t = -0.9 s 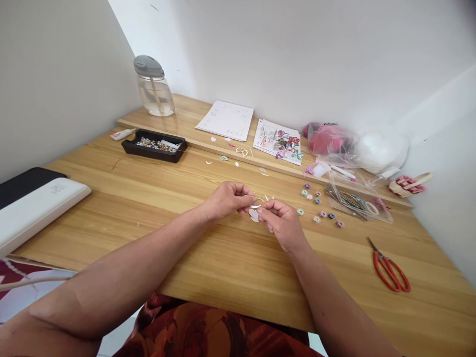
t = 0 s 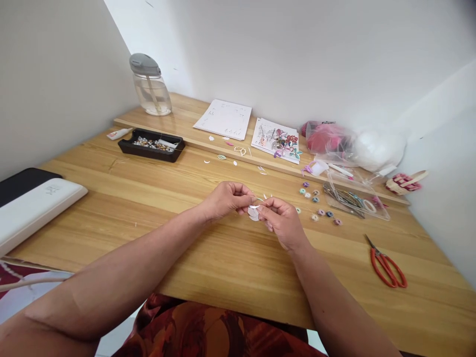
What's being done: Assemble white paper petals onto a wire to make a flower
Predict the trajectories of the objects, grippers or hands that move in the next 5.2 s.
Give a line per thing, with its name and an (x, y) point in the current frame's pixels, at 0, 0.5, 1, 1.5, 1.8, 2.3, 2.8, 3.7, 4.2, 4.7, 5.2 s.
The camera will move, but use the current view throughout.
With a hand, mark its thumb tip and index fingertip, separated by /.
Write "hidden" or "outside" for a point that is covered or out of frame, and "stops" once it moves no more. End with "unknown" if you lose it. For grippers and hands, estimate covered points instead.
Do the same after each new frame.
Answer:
right hand: (257, 206)/(261, 211) (253, 209)/(257, 214) (255, 207)/(255, 205) (269, 196)/(265, 203) (269, 198)/(269, 193) (264, 200)/(264, 195) (262, 201)/(260, 199) (269, 198)/(267, 193) (265, 201)/(260, 198) (263, 202)/(261, 200) (263, 202)/(261, 204)

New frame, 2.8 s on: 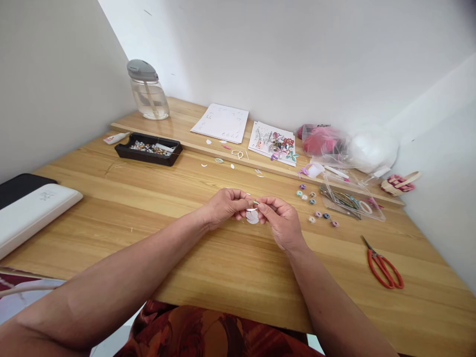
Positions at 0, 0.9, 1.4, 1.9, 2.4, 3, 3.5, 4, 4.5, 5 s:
right hand: (259, 204)/(257, 202) (265, 201)/(264, 196) (261, 204)/(257, 200) (260, 205)/(258, 203) (260, 205)/(258, 207) (277, 196)/(277, 188) (255, 206)/(258, 198) (257, 203)/(260, 206) (261, 200)/(264, 206) (260, 201)/(263, 207)

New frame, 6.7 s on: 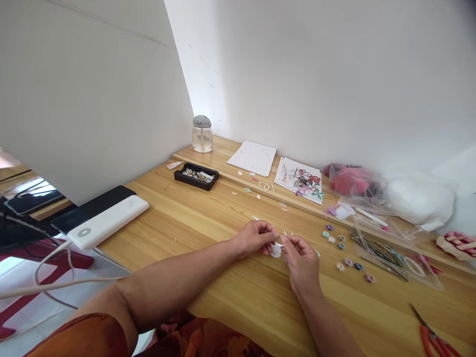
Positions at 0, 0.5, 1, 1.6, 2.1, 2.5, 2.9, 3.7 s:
left hand: (284, 234)/(278, 237) (280, 228)/(278, 239) (276, 227)/(276, 232) (241, 225)/(243, 231) (242, 227)/(243, 229) (243, 228)/(245, 229) stops

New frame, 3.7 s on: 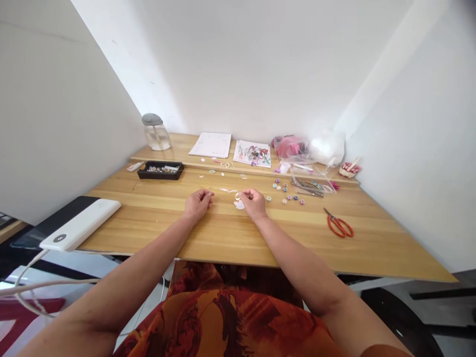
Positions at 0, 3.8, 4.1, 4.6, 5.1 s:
left hand: (213, 192)/(213, 194) (219, 152)/(223, 174) (226, 170)/(230, 173) (229, 182)/(234, 190) (223, 176)/(226, 180)

